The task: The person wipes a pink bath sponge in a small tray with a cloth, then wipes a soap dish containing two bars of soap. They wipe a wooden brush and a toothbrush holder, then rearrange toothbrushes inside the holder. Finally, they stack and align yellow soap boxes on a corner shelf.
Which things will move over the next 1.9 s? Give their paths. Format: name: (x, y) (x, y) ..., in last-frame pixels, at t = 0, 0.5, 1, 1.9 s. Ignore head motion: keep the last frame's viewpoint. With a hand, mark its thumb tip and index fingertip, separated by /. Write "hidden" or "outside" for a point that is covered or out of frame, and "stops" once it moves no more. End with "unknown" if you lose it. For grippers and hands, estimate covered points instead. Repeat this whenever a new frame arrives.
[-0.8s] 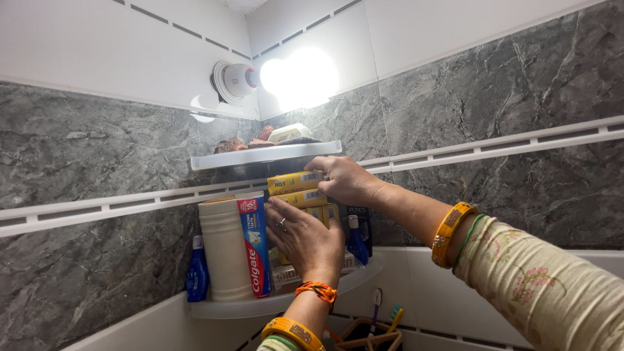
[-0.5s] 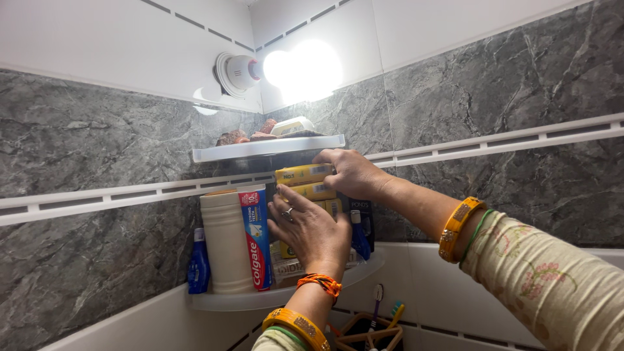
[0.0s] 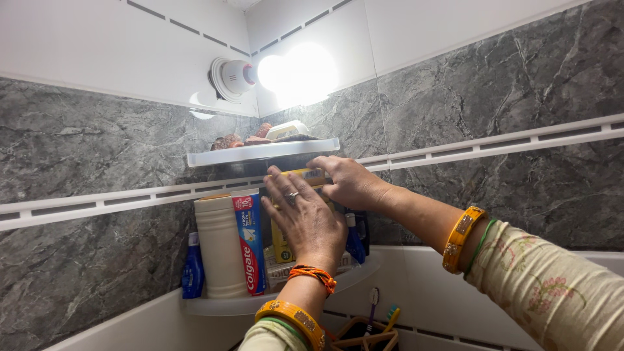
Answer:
left hand: (331, 207)/(284, 172) (325, 206)/(287, 164) (329, 201)/(284, 168) (368, 262)/(359, 251)
right hand: (323, 189)/(310, 162) (328, 191)/(312, 166) (333, 191)/(315, 165) (364, 234)/(373, 239)

